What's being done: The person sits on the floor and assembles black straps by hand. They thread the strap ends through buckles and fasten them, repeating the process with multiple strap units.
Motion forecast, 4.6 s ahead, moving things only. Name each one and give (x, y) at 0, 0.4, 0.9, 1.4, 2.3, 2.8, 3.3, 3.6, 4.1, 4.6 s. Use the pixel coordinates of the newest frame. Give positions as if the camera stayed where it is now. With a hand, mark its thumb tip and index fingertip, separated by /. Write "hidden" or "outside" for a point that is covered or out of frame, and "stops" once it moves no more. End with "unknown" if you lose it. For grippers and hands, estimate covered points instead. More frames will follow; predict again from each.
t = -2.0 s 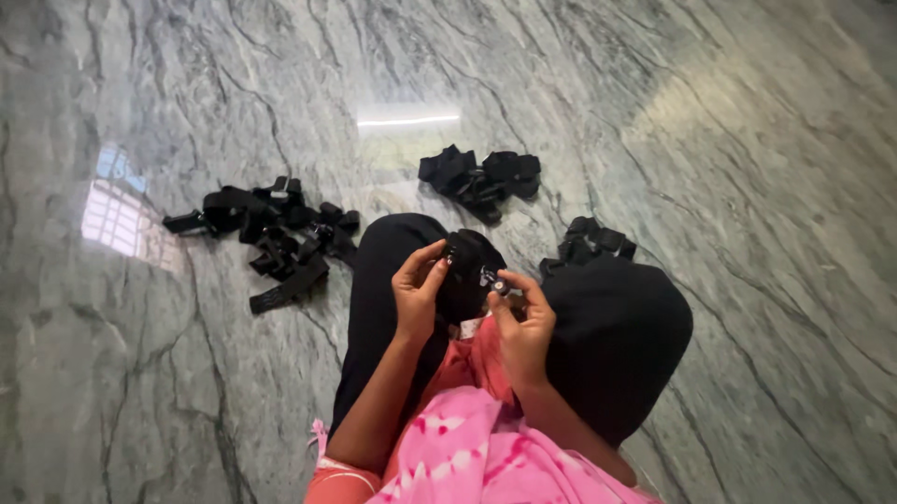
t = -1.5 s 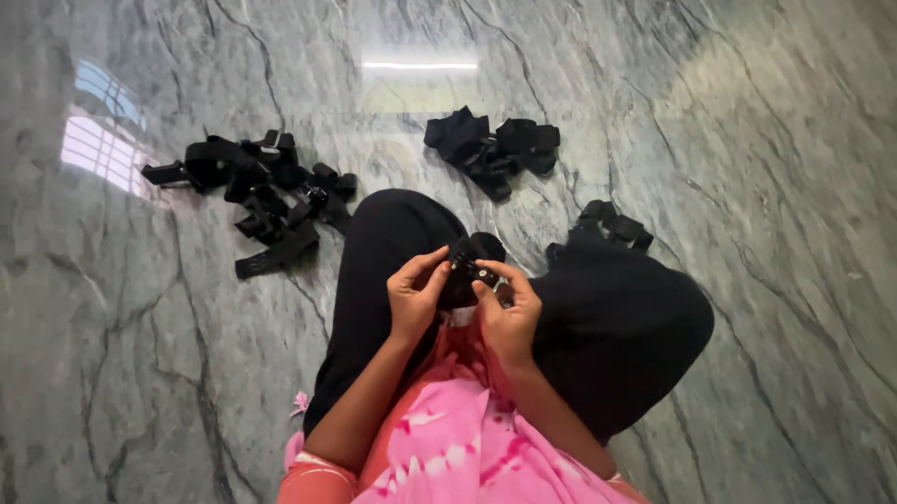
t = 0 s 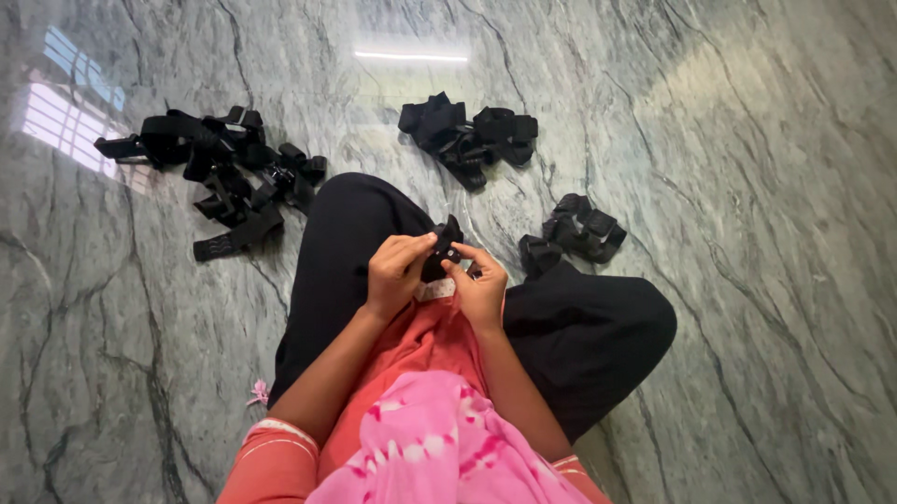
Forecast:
black strap with plastic mount: (442, 246) (438, 245) (434, 249) (444, 261) (453, 270) (457, 262) (460, 261) (459, 262) stops
black-handled metal thumbscrew: hidden (473, 267) (487, 269) (499, 270) (470, 264) (471, 255) (474, 252) (475, 253) (475, 259) (472, 261)
small black adapter with silver stud: (451, 253) (457, 251) (439, 256) (440, 268) (447, 270) hidden hidden hidden hidden hidden
left hand: (428, 250)/(432, 236) (437, 264)/(433, 232) (442, 268)/(430, 234) (442, 282)/(427, 228) (441, 283)/(440, 237) (440, 270)/(445, 251) (445, 266)/(449, 247) (444, 269)/(448, 250) (442, 267)/(447, 251) (438, 264)/(444, 252)
right hand: (444, 262)/(454, 244) (448, 259)/(457, 242) (452, 260)/(446, 250) (499, 269)/(511, 256) (472, 267)/(481, 252) (478, 260)/(483, 241) (482, 250)/(485, 246) (479, 256)/(483, 246) (476, 264)/(482, 250) (474, 268)/(479, 257)

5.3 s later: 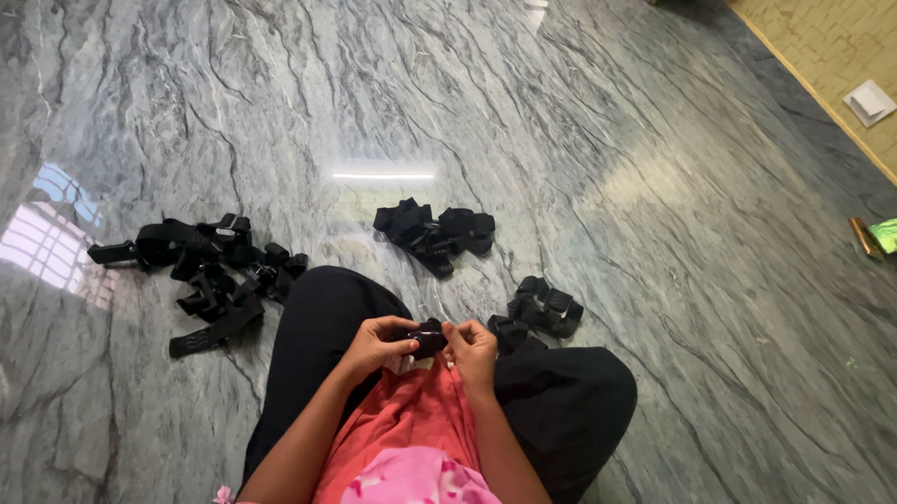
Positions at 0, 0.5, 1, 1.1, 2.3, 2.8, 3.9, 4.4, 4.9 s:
black strap with plastic mount: (428, 339) (422, 335) (414, 312) (411, 312) (422, 306) (419, 310) stops
black-handled metal thumbscrew: (440, 333) (434, 327) (478, 301) (480, 302) hidden hidden hidden hidden hidden
left hand: (414, 344)/(417, 329) (407, 335)/(411, 322) (419, 326)/(401, 299) (424, 324)/(405, 297) (412, 315)/(412, 323) (413, 313)/(410, 292) (411, 312)/(409, 301) (407, 310)/(406, 300) (401, 309)/(405, 303)
right hand: (447, 323)/(450, 336) (440, 331)/(440, 322) (482, 288)/(480, 283) (477, 282)/(479, 278) (419, 320)/(417, 313) (416, 327)/(418, 309) (413, 327)/(421, 319) (416, 326)/(419, 320) (449, 313)/(452, 306)

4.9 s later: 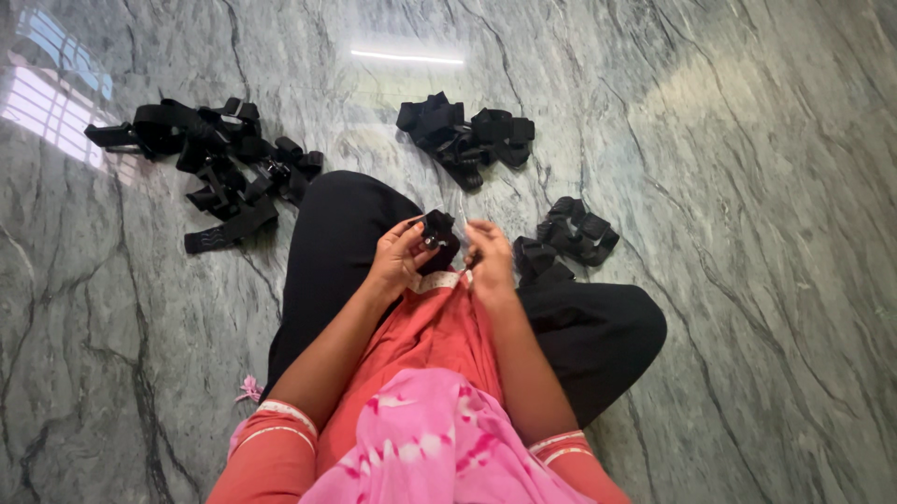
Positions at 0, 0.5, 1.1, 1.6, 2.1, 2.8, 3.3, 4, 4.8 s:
small black adapter with silver stud: (433, 242) (503, 235) (497, 233) hidden hidden hidden (463, 231) (459, 231) (455, 231)
left hand: (418, 226)/(423, 220) (409, 224)/(417, 230) (413, 225)/(423, 236) (416, 227)/(426, 240) (423, 230)/(424, 247) (439, 246)/(443, 247) (437, 244)/(427, 245) (437, 247)/(431, 239) (439, 247)/(434, 245)
right hand: (471, 235)/(475, 227) (495, 230)/(500, 225) (489, 237)/(498, 224) (457, 246)/(463, 227) (452, 247)/(454, 237) (461, 242)/(466, 227) (457, 236)/(462, 229) (451, 238)/(457, 223) (447, 239)/(456, 228)

